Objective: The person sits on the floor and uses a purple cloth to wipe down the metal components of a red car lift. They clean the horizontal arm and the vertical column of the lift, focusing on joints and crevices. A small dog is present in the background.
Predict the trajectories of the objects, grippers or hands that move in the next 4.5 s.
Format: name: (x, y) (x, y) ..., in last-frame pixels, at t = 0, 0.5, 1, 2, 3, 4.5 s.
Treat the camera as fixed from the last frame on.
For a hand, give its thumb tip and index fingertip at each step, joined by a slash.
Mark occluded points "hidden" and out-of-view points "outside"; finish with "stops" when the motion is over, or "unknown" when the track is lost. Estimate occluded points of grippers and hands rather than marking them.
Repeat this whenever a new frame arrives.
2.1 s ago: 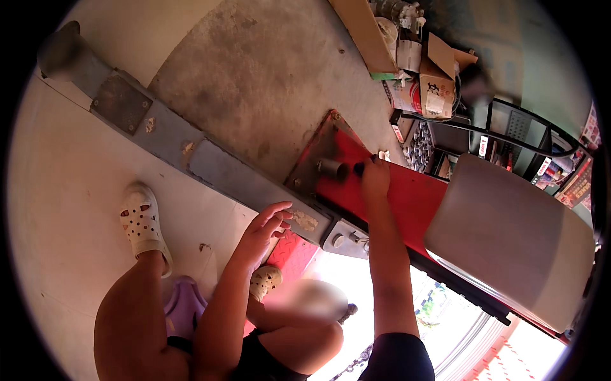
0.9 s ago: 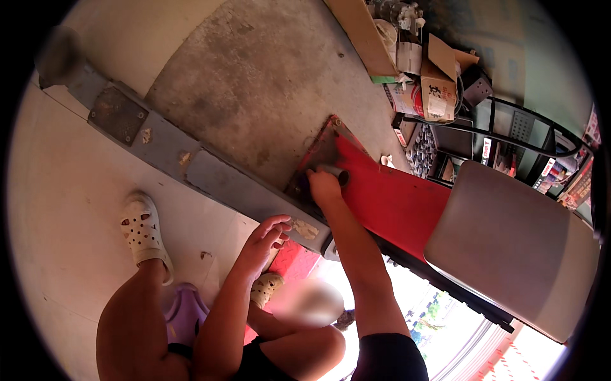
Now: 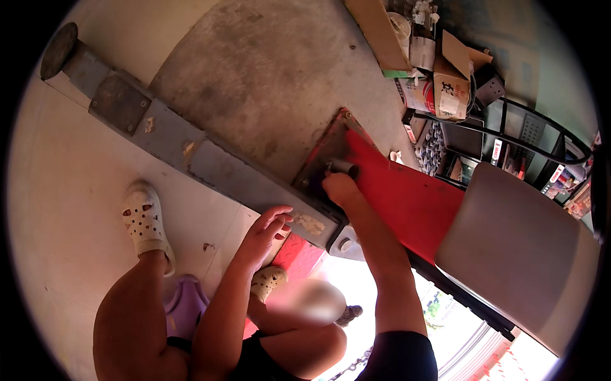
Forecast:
purple cloth: (320, 182) (369, 200) (341, 204) (339, 287) (269, 299) (494, 290)
left hand: (282, 217)/(292, 211) (288, 223)/(298, 215) (296, 219)/(306, 212) (315, 252)/(332, 252) (252, 312)/(261, 275) outside
right hand: (329, 185)/(329, 186) (375, 209)/(373, 200) (357, 217)/(352, 214) (345, 297)/(340, 293) (276, 312)/(286, 292) (499, 292)/(490, 285)

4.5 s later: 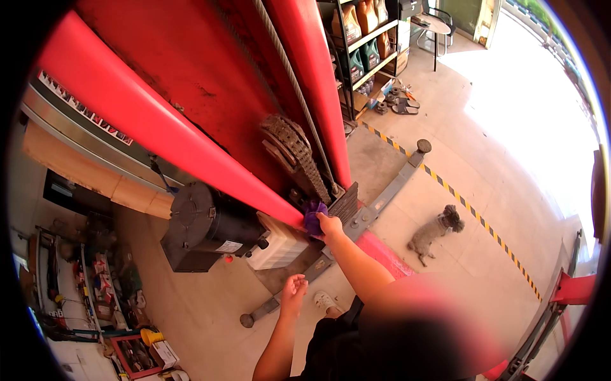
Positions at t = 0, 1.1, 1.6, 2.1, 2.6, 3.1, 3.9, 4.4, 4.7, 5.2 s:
purple cloth: (315, 218) (319, 212) (303, 193) (306, 199) (289, 174) (340, 221) (320, 213) (295, 185) (337, 187) (333, 251)
left hand: (305, 281)/(303, 276) (301, 279)/(302, 277) (304, 280)/(306, 279) (302, 280)/(305, 279) (309, 276)/(312, 276) (303, 285)/(306, 284) (301, 286)/(305, 286) (302, 288)/(306, 287) (305, 279)/(309, 280) (328, 258)/(320, 237)
right hand: (316, 214)/(317, 217) (324, 204)/(320, 207) (310, 189)/(302, 187) (306, 186)/(304, 188) (297, 165)/(288, 166) (344, 213)/(341, 213) (333, 212)/(328, 211) (300, 174)/(294, 174) (357, 180)/(353, 181) (349, 253)/(335, 245)

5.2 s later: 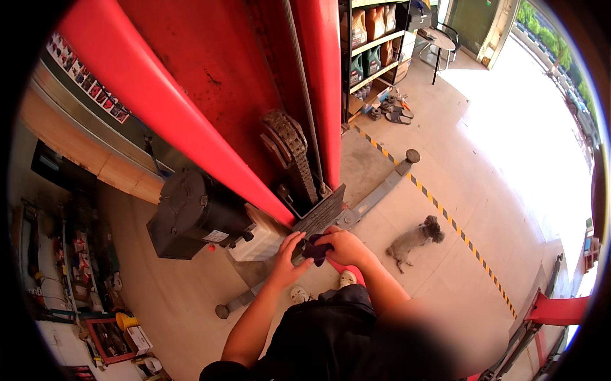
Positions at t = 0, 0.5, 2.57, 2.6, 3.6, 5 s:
purple cloth: (315, 249) (317, 230) (338, 162) (344, 165) (330, 187) (315, 176)
left hand: (310, 256)/(304, 234) (301, 223)/(309, 218) (281, 264)/(291, 263) (281, 264)/(291, 262) (282, 270)/(292, 268) (313, 192)/(306, 166)
right hand: (330, 252)/(317, 244) (319, 238)/(327, 212) (341, 170)/(346, 152) (347, 170)/(352, 153) (334, 192)/(342, 181) (315, 184)/(324, 174)

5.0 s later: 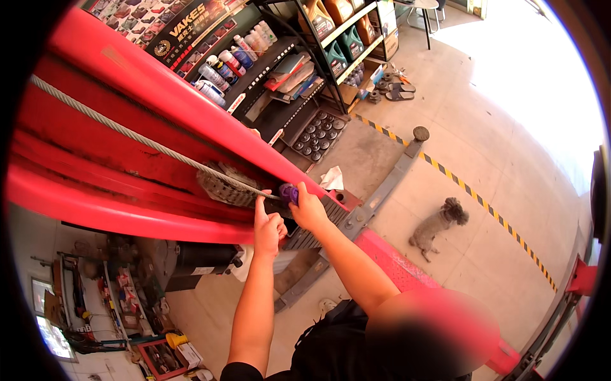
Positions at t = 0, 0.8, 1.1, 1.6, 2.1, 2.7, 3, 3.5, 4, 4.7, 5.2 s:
purple cloth: (289, 194) (268, 173) (249, 155) (321, 181) (307, 234) (291, 251) (295, 246) (287, 197) (195, 124) (231, 158) (272, 209)
left hand: (279, 217)/(270, 192) (287, 217)/(270, 189) (290, 215)/(277, 188) (298, 214)/(287, 191) (293, 247)/(297, 239) (291, 260)/(279, 244) (295, 272)/(286, 251) (283, 276)/(278, 267) (271, 261)/(269, 255) (274, 245)/(274, 239) (273, 246)/(274, 240)
right hand: (290, 203)/(298, 190) (271, 175)/(265, 160) (256, 153)/(248, 141) (342, 179)/(328, 166) (322, 233)/(316, 221) (298, 251)/(297, 241) (297, 238)/(297, 229) (283, 188)/(284, 182) (201, 153)/(192, 144) (240, 184)/(216, 168) (285, 219)/(271, 200)

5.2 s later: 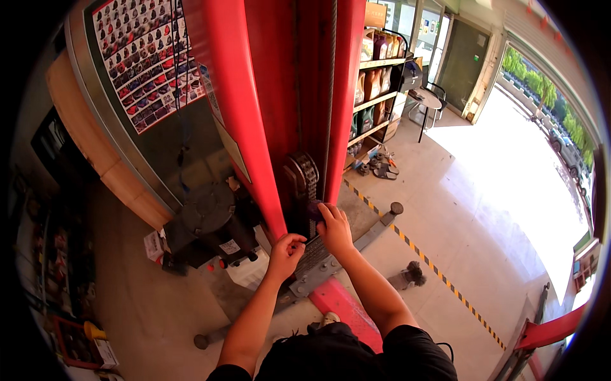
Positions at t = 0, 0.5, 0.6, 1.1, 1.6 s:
purple cloth: (316, 211) (332, 177) (311, 165) (335, 204) (317, 217)
left hand: (303, 245)/(305, 240) (301, 247)/(301, 241) (302, 249)/(304, 243) (290, 257)/(291, 253) (296, 235)/(297, 216)
right hand: (323, 223)/(320, 203) (334, 183)/(340, 164) (316, 173)/(321, 152) (340, 203)/(343, 194) (331, 203)/(317, 203)

